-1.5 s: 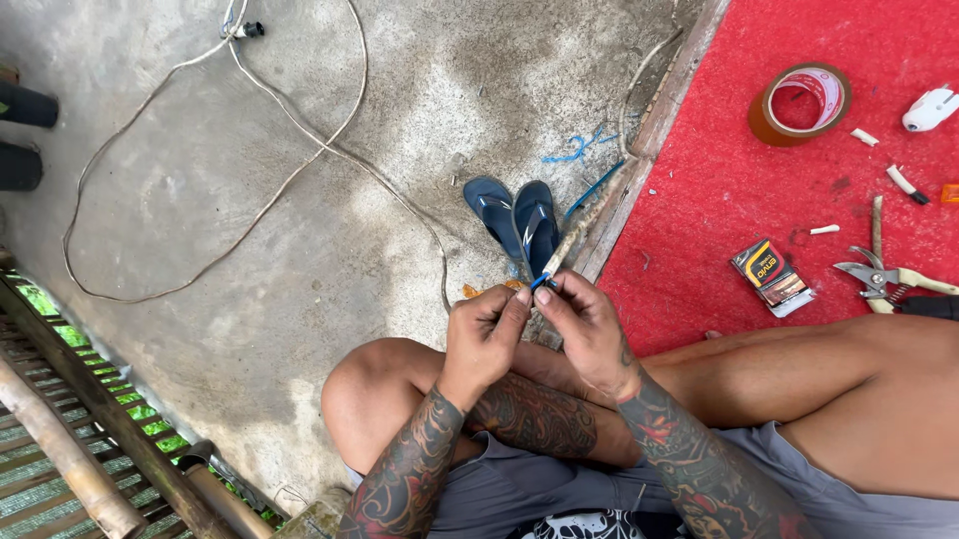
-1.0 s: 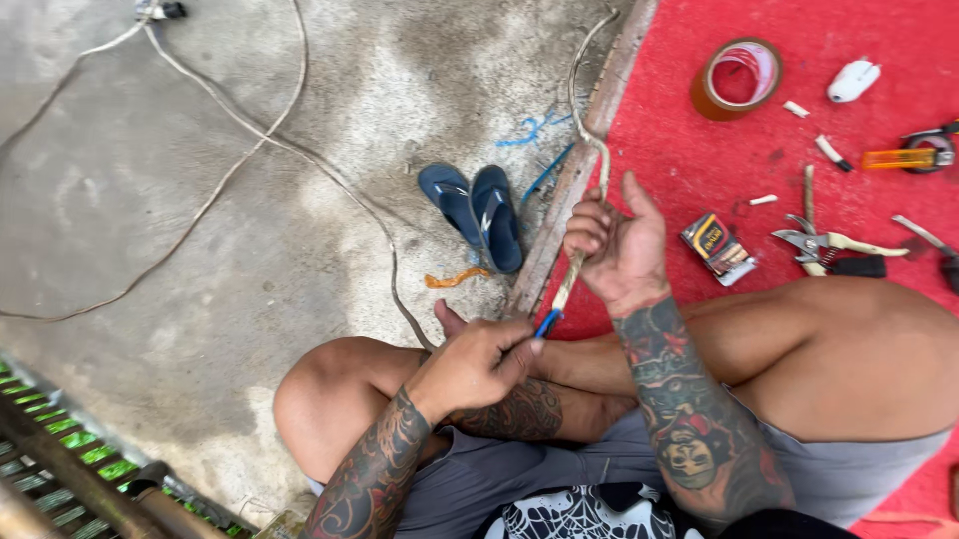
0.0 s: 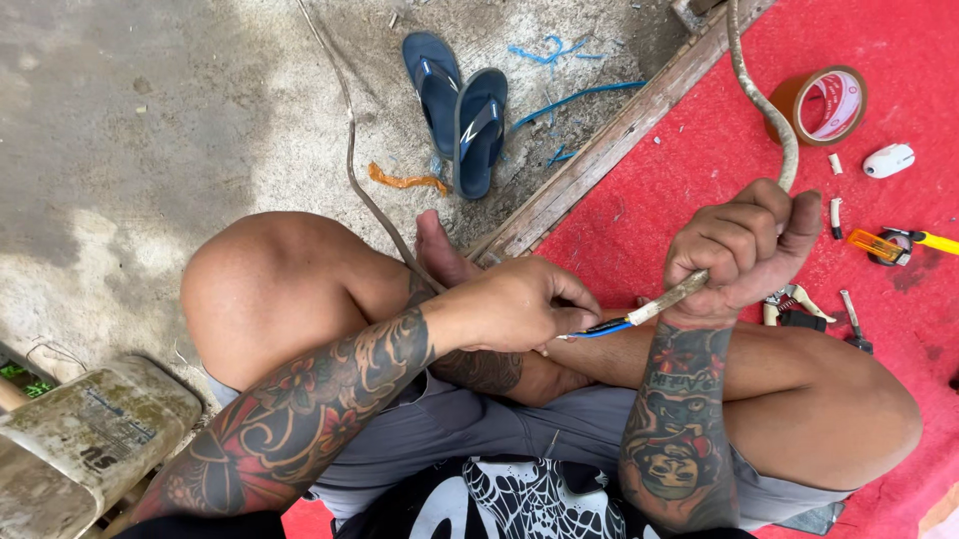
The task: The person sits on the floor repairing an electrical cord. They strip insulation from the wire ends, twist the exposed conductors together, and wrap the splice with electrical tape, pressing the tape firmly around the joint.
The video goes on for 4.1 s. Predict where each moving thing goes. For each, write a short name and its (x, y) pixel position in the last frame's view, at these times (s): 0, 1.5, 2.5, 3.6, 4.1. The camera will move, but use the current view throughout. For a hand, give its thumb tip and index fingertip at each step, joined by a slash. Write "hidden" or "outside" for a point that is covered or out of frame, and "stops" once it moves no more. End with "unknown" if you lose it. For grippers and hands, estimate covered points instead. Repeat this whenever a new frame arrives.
dirty white electrical cord with blue and black wires: (607, 326) (495, 231) (510, 218) (496, 223) (493, 220)
left hand: (594, 322)/(595, 317) (490, 211)/(514, 210) (497, 220)/(508, 220) (494, 200)/(516, 201) (488, 190)/(509, 199)
right hand: (824, 202)/(780, 241) (584, 217)/(557, 199) (537, 215)/(524, 207) (529, 217)/(506, 209) (532, 213)/(513, 211)

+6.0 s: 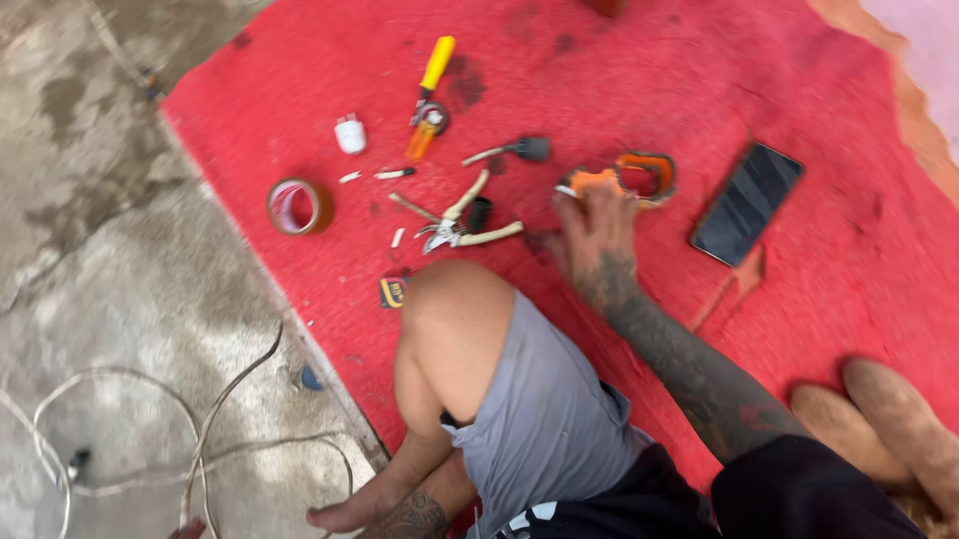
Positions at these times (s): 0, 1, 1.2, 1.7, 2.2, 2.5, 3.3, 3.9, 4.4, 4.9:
dirty white electrical cord with blue and black wires: (195, 502) (239, 525) (245, 518) (239, 522) (267, 490) (277, 488) (279, 507) (304, 497) (308, 499) (319, 489)
black lamp socket with long dirty cord stub: (478, 214) (501, 191) (512, 179) (531, 209) (513, 218) stops
pruning shears with cream handles: (451, 231) (500, 178) (500, 171) (508, 172) stops
left hand: (215, 488)/(222, 500) (233, 494)/(250, 492) (238, 488)/(256, 486) (234, 493)/(247, 485) (256, 471)/(276, 465) (265, 471)/(281, 461) (262, 500)/(290, 484) (284, 492)/(305, 473) (283, 487)/(306, 485) (296, 484)/(313, 478)
right hand: (552, 244)/(560, 202) (519, 199)/(506, 183) (518, 176)/(512, 151) (540, 214)/(543, 196) (544, 182)/(543, 160) (505, 169)/(510, 149) (299, 482)/(290, 474) (311, 483)/(300, 476) (313, 484)/(311, 476) (317, 476)/(313, 467)

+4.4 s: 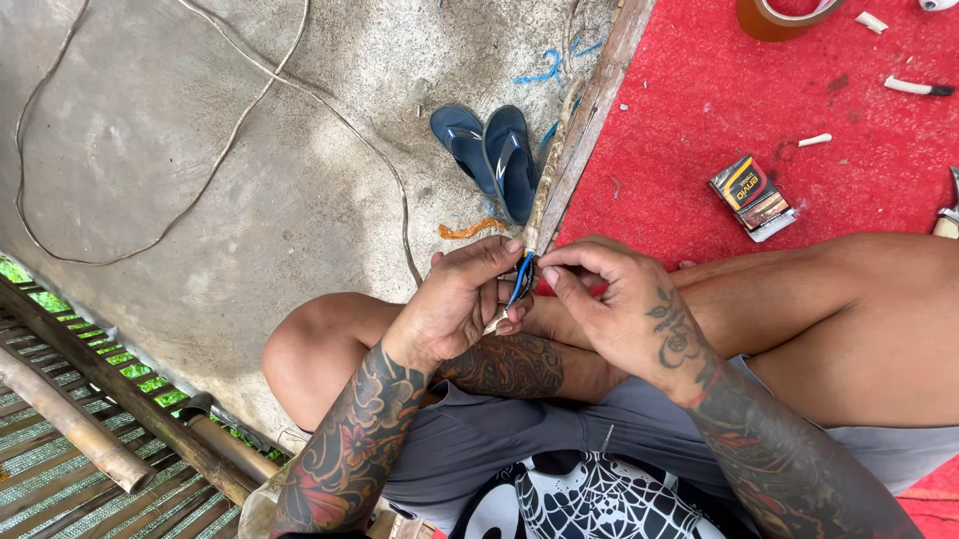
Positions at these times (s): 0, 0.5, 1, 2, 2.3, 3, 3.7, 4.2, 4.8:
dirty white electrical cord with blue and black wires: (523, 277) (526, 275) (504, 296) (440, 256) (446, 253) (444, 248) (452, 246) (466, 249) (498, 243)
black lamp socket with long dirty cord stub: outside outside outside outside outside outside outside outside (804, 230)
pruning shears with cream handles: (950, 216) (950, 216) (950, 216) (950, 216) (950, 216) outside outside stops
left hand: (510, 241)/(522, 259) (508, 247)/(523, 257) (510, 270)/(514, 265) (475, 212)/(479, 249) (464, 215)/(478, 246) (455, 211)/(468, 243) (443, 224)/(456, 232) (458, 231)/(469, 239) (483, 220)/(502, 221)
right hand: (555, 277)/(548, 263) (549, 268)/(543, 253) (652, 274)/(657, 231) outside (945, 305)/outside outside outside outside (822, 218)/(742, 234)

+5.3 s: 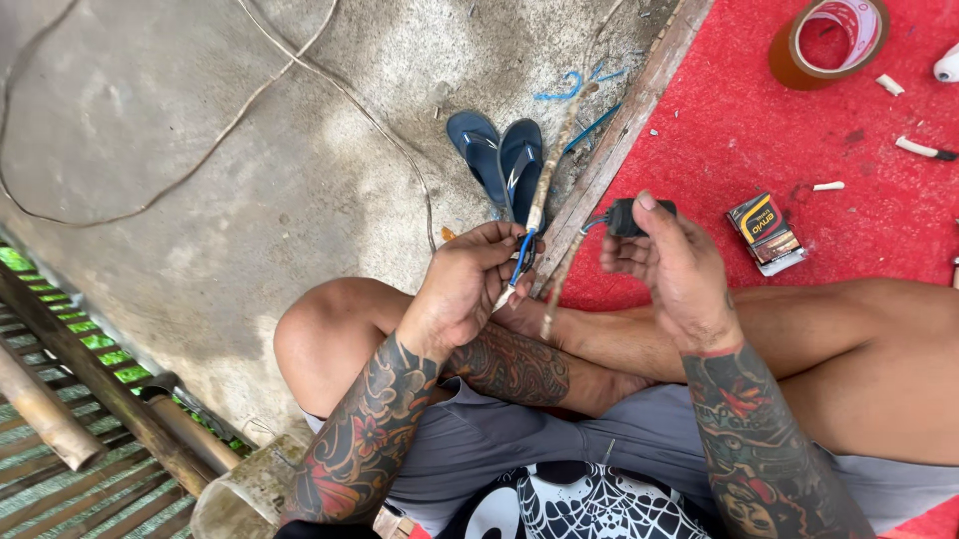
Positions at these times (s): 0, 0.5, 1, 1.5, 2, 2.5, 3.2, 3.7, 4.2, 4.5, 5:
dirty white electrical cord with blue and black wires: (523, 256) (528, 266) (502, 248) (486, 239) (510, 213) (501, 233) (514, 229) (556, 256) (567, 256) (547, 247) (549, 259)
black lamp socket with long dirty cord stub: (637, 217) (648, 183) (700, 177) stops
left hand: (510, 240)/(526, 234) (517, 250)/(532, 246) (494, 233)/(506, 229) (480, 224)/(487, 220) (498, 236)/(489, 241) (485, 247)/(493, 274) (509, 247)/(506, 261) (559, 279)/(545, 276) (555, 275)/(552, 287) (532, 270)/(534, 292) (538, 274)/(534, 299)
right hand: (651, 201)/(618, 217) (638, 173)/(659, 205) (535, 224)/(532, 215) (507, 240)/(491, 231) (528, 220)/(516, 214) (510, 235)/(502, 222) (538, 233)/(529, 218) (598, 259)/(590, 245) (590, 259)/(591, 245) (557, 265)/(572, 250) (557, 266)/(583, 252)

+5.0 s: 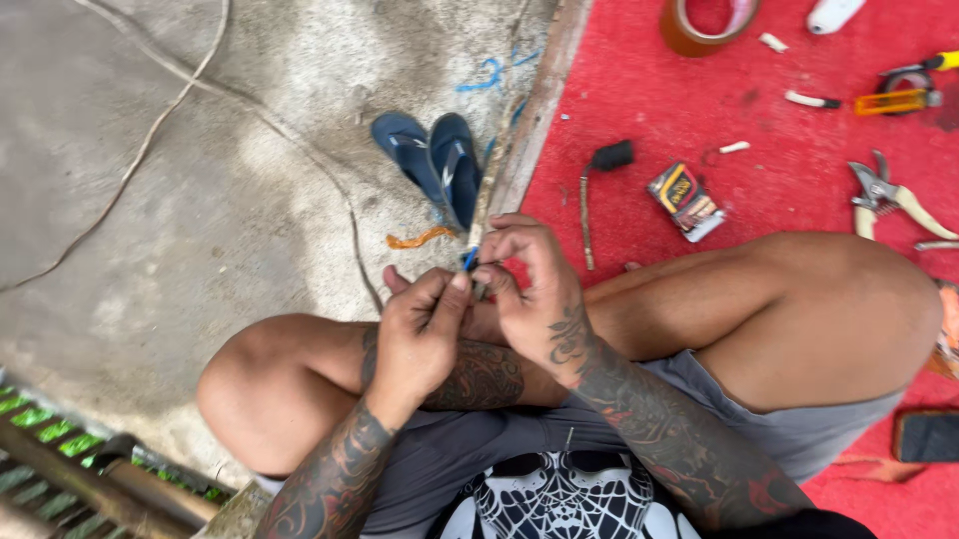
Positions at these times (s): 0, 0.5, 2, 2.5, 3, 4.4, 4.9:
dirty white electrical cord with blue and black wires: (470, 262) (479, 256) (480, 243) (503, 258) (483, 243) (499, 256) (487, 264)
left hand: (462, 279)/(464, 304) (472, 275)/(474, 297) (486, 267)/(470, 271) (505, 280)/(489, 280) (492, 266)/(475, 268) (499, 278)/(484, 273) (487, 287)/(477, 284)
right hand: (479, 268)/(500, 251) (507, 257)/(509, 247) (507, 245)/(524, 218) (521, 242)/(542, 231) (513, 247)/(518, 229) (508, 272)/(524, 268) (487, 293)/(486, 293)

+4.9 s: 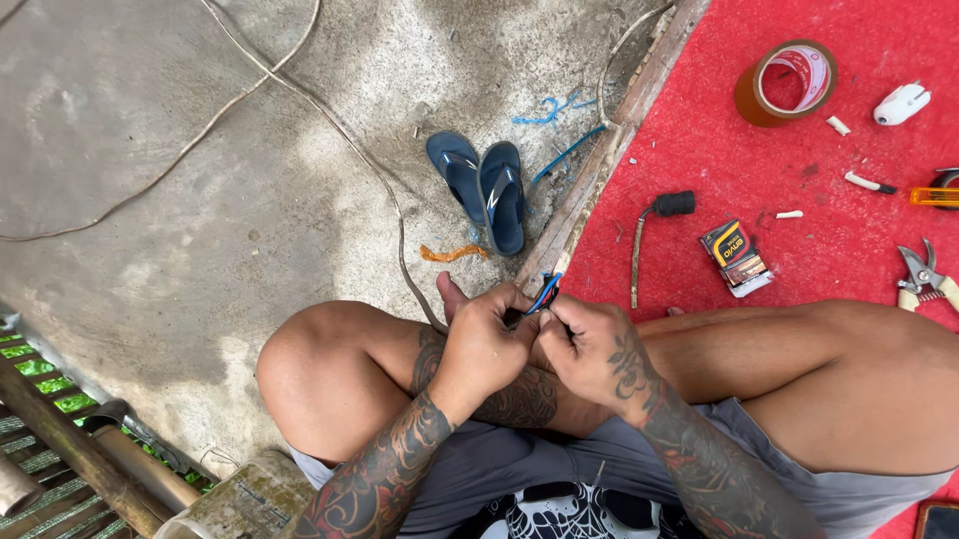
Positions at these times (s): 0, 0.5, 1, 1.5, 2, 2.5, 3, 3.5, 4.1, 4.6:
dirty white electrical cord with blue and black wires: (545, 292) (509, 263) (517, 271) (501, 272) (521, 289) (533, 280) (516, 262) (523, 268) (508, 272) (530, 269)
left hand: (541, 314)/(531, 310) (512, 284)/(507, 273) (518, 286)/(510, 290) (499, 288)/(499, 278) (502, 306)/(514, 285) (522, 306)/(529, 285) (505, 281)/(500, 264) (513, 282)/(508, 268) (498, 269)/(500, 255) (518, 279)/(514, 260)
right hand: (544, 320)/(542, 319) (559, 291)/(545, 287) (531, 269)/(519, 275) (517, 282)/(510, 269) (531, 292)/(523, 284) (530, 284)/(534, 287) (525, 290)/(508, 265) (531, 282)/(519, 269) (529, 284)/(523, 264) (541, 298)/(544, 289)

